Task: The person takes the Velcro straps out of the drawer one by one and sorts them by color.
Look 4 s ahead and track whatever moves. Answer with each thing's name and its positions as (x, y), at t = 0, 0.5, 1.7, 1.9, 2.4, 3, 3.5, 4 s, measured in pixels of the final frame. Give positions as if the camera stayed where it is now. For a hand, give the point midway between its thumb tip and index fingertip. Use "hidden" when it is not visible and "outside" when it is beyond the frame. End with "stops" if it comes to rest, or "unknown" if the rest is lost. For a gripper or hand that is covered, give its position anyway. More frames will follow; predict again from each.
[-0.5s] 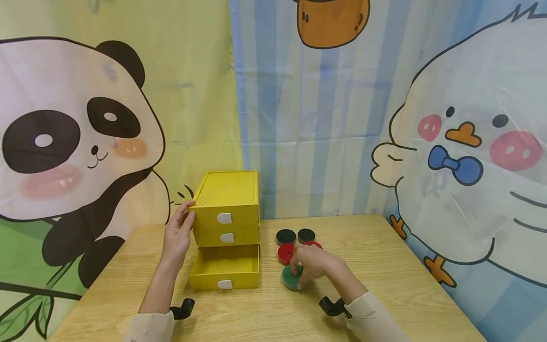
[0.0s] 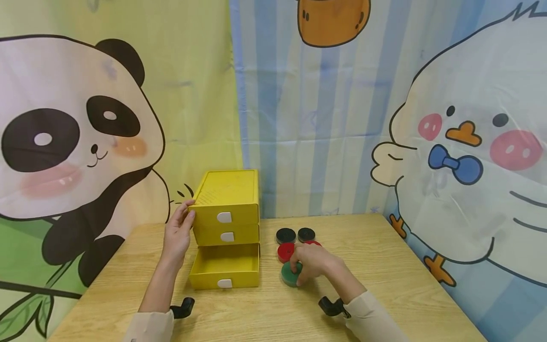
yellow drawer with white handle: (226, 269) (226, 269) (226, 269) (226, 269) (225, 268) (227, 266) (227, 258) (227, 254)
right hand: (295, 282) (266, 260) (227, 288) (226, 290) (224, 289) (226, 277) (227, 262) (228, 256)

